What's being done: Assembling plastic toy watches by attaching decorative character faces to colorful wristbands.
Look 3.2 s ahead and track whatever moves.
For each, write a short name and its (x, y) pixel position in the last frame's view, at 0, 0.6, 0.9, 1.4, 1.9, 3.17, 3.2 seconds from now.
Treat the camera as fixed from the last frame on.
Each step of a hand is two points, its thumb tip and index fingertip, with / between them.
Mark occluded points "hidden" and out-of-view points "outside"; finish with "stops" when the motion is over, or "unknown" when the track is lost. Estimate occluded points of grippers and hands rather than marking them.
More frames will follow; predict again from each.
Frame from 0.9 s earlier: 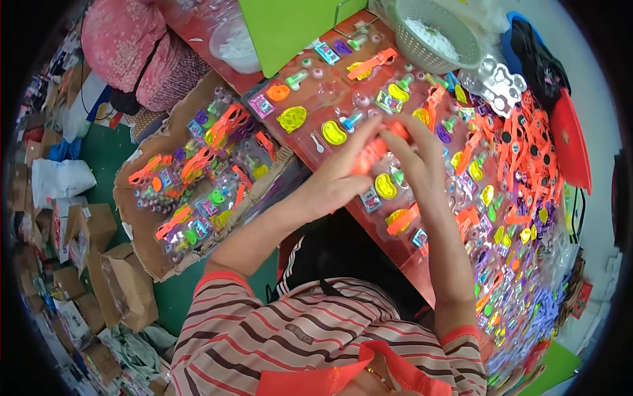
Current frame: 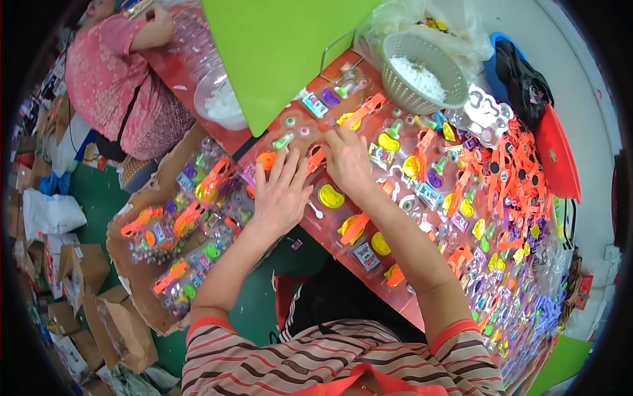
orange toy watch with black center: (458, 260) (458, 260) (458, 260) (466, 298) (475, 299) (483, 371) (482, 370)
left hand: (308, 189)/(304, 159) (309, 186)/(300, 154) (316, 195)/(318, 160) (394, 293)/(412, 277) (412, 301)/(426, 287) (461, 314)/(467, 307) (461, 313)/(468, 305)
right hand: (326, 148)/(327, 140) (377, 176)/(376, 168) (450, 260)/(449, 254) (438, 288)/(447, 275) (455, 271)/(461, 259) (467, 361)/(463, 354) (467, 358)/(463, 350)

